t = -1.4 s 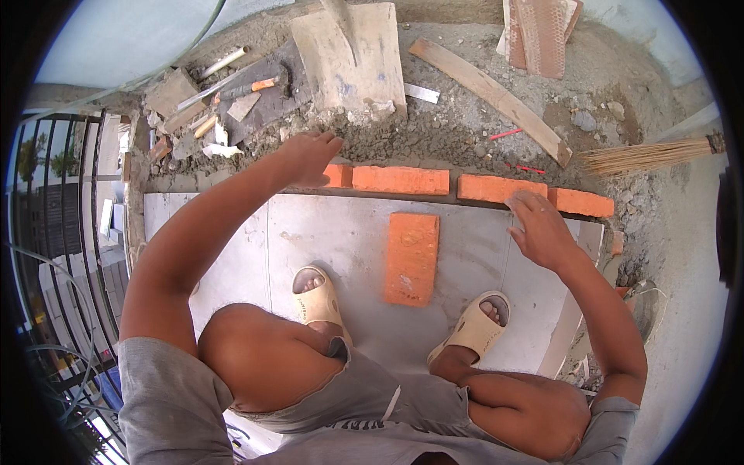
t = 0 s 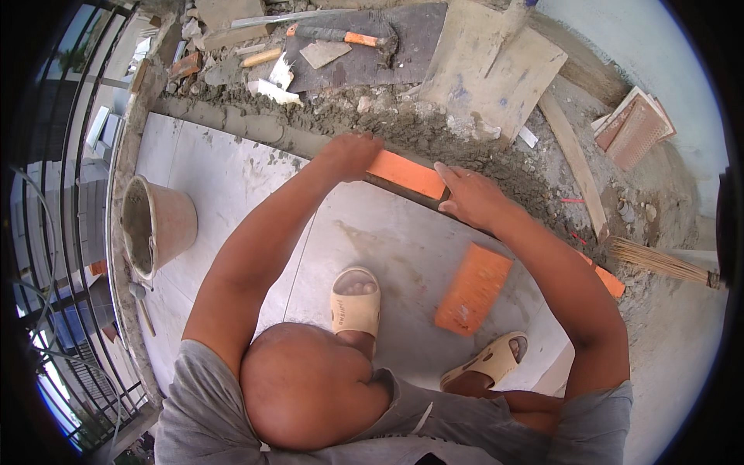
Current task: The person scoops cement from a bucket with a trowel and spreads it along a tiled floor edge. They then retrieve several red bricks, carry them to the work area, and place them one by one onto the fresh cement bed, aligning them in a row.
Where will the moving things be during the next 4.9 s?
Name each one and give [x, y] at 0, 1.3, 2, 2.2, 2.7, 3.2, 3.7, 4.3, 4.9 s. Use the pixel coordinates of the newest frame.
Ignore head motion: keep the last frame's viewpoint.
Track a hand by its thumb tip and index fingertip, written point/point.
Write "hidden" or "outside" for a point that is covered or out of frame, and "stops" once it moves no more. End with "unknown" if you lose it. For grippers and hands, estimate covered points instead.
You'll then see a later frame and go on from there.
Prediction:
red brick: [473, 288] [467, 288] [287, 107] [300, 121] [295, 137] [301, 140] [303, 139] [302, 141] [284, 134]
left hand: [356, 162]/[370, 148] [432, 324]/[452, 301] [282, 263]/[293, 212] [210, 314]/[193, 242] [246, 323]/[219, 256] [229, 284]/[218, 231] [227, 294]/[214, 235] [233, 284]/[222, 225] [228, 280]/[223, 221]
right hand: [444, 204]/[446, 168] [464, 307]/[479, 297] [310, 121]/[279, 78] [313, 132]/[290, 99] [310, 152]/[287, 121] [317, 154]/[294, 122] [321, 154]/[296, 122] [318, 157]/[296, 125] [274, 137]/[270, 108]

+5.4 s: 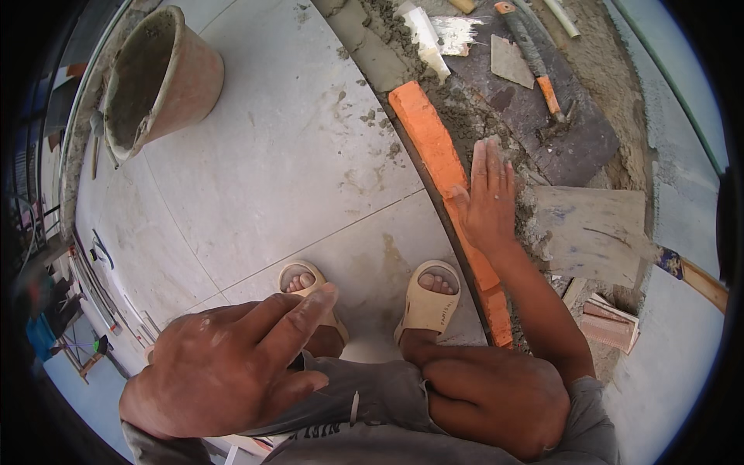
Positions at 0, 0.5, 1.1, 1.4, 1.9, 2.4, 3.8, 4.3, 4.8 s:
left hand: [317, 381]/[320, 292] [312, 369]/[314, 295] [348, 393]/[340, 370] [301, 459]/[299, 439] outside [128, 397]/[147, 391] [122, 386]/[125, 384] [139, 402]/[144, 403] [94, 372]/[98, 372]
right hand: [456, 186]/[481, 147] [494, 259]/[486, 204] [458, 407]/[484, 378] [430, 409]/[460, 375] [195, 433]/[251, 391] [26, 240]/[38, 208] [55, 330]/[55, 326] [66, 321]/[67, 320] [75, 336]/[77, 335]

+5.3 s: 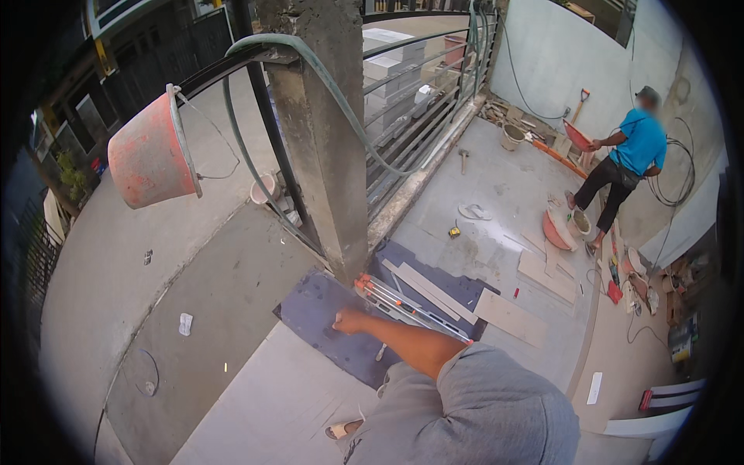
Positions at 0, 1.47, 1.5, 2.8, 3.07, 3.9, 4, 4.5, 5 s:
left hand: [324, 440]/[324, 441] [195, 368]/[196, 369] [193, 361]/[194, 361] [205, 162]/[206, 165] [225, 144]/[226, 147] [264, 107]/[261, 106] [271, 102]/[268, 99] [314, 95]/[318, 98] [343, 129]/[338, 136]
right hand: [334, 325]/[344, 329] [227, 279]/[232, 281] [235, 279]/[240, 280] [239, 181]/[238, 185] [248, 173]/[247, 176] [277, 133]/[274, 134] [274, 133]/[272, 133] [315, 113]/[312, 117] [349, 144]/[350, 148]

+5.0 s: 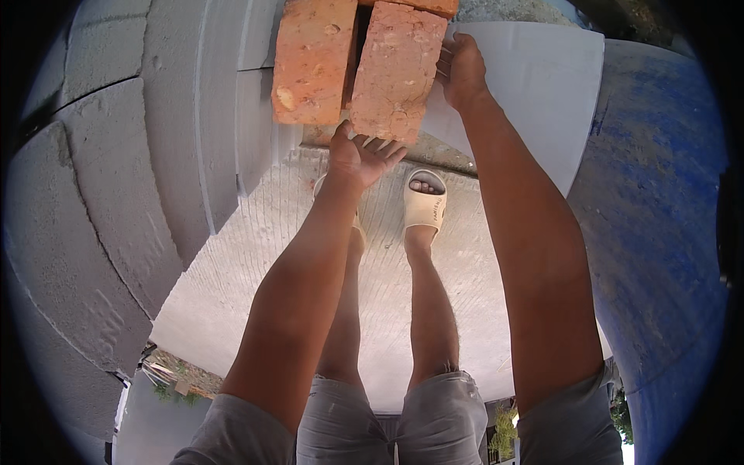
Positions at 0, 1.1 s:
small stack of red bricks: [396, 74] [378, 311]
left hand: [347, 116]/[376, 124] [314, 298]/[344, 288]
right hand: [453, 34]/[436, 39] [440, 230]/[411, 231]

